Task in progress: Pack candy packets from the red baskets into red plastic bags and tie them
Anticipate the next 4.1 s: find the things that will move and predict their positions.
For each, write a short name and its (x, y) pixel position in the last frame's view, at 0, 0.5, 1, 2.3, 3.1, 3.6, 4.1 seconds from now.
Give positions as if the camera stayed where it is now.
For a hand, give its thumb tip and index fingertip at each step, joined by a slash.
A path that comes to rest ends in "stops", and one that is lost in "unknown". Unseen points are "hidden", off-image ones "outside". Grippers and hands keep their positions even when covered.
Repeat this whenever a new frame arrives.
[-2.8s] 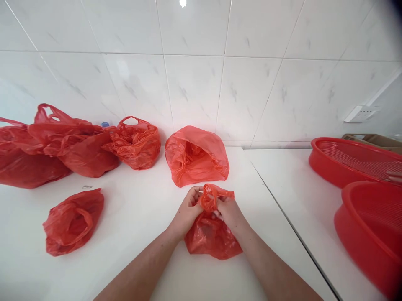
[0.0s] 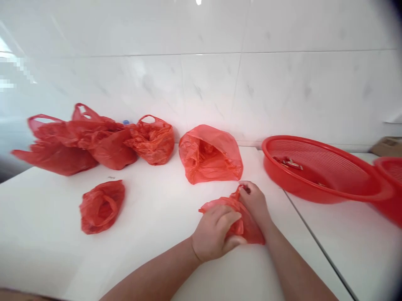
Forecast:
knotted red plastic bag of candy: (237, 217) (211, 212) (140, 197) (134, 194) stops
red plastic bag with handles: hidden hidden hidden hidden (219, 174) (235, 172) (251, 170)
left hand: (245, 239)/(243, 221) (206, 211)/(211, 207) (137, 190)/(137, 180) unknown
right hand: (242, 188)/(238, 183) (242, 184)/(241, 184) (238, 187)/(235, 186) (226, 187)/(227, 173) (231, 180)/(231, 183) unknown

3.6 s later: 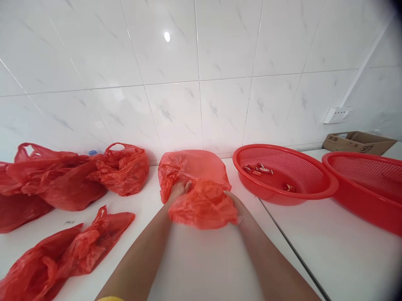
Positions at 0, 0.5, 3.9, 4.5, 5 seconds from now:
red plastic bag with handles: (210, 191) (225, 186) (202, 200) (207, 216) (198, 211)

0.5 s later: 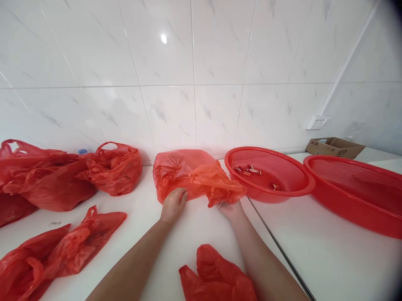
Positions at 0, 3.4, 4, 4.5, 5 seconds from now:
red plastic bag with handles: (217, 186) (195, 198) (199, 214) (190, 209) (183, 232)
left hand: (186, 193)/(188, 194) (167, 202)/(161, 198) (168, 206)/(169, 205) (157, 201)/(155, 196) unknown
right hand: (224, 184)/(221, 188) (224, 190)/(223, 191) (232, 188)/(233, 189) (210, 221)/(207, 216) (199, 247)/(198, 236)

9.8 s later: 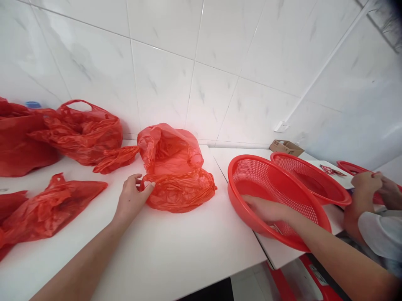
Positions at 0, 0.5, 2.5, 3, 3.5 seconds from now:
left hand: (154, 183)/(143, 175) (154, 183)/(150, 176) (155, 185)/(153, 177) stops

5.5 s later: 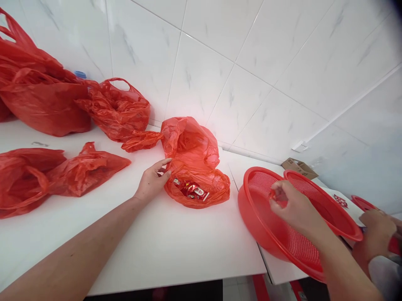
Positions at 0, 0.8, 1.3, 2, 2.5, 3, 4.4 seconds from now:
red plastic bag with handles: (197, 186) (195, 184) (190, 183) (197, 171) (213, 163) (202, 180) (198, 186)
left hand: (171, 171)/(172, 159) (170, 170)/(164, 148) unknown
right hand: (271, 202)/(272, 196) (217, 181)/(224, 171) (217, 184)/(217, 185) (230, 177)/(230, 172) (269, 139)/(274, 129) (220, 190)/(231, 167) (219, 170)/(214, 175)

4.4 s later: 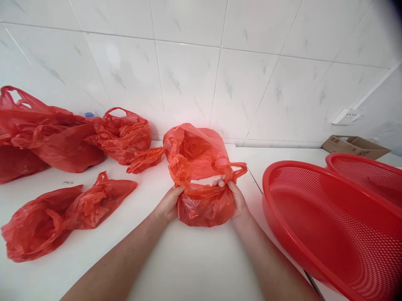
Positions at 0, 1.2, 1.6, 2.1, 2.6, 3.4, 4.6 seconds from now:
red plastic bag with handles: (205, 201) (207, 212) (204, 213) (205, 215) (204, 216) (205, 211) (211, 203)
left hand: (190, 185)/(193, 181) (210, 205)/(200, 178) (196, 188)/(196, 195) (199, 196)/(196, 196) (196, 201)/(191, 201) (189, 202)/(190, 204) (195, 194)/(194, 199)
right hand: (226, 178)/(222, 185) (204, 191)/(207, 194) (217, 180)/(204, 190) (208, 198)/(207, 186) (203, 204)/(202, 190) (210, 196)/(206, 190) (224, 182)/(225, 185)

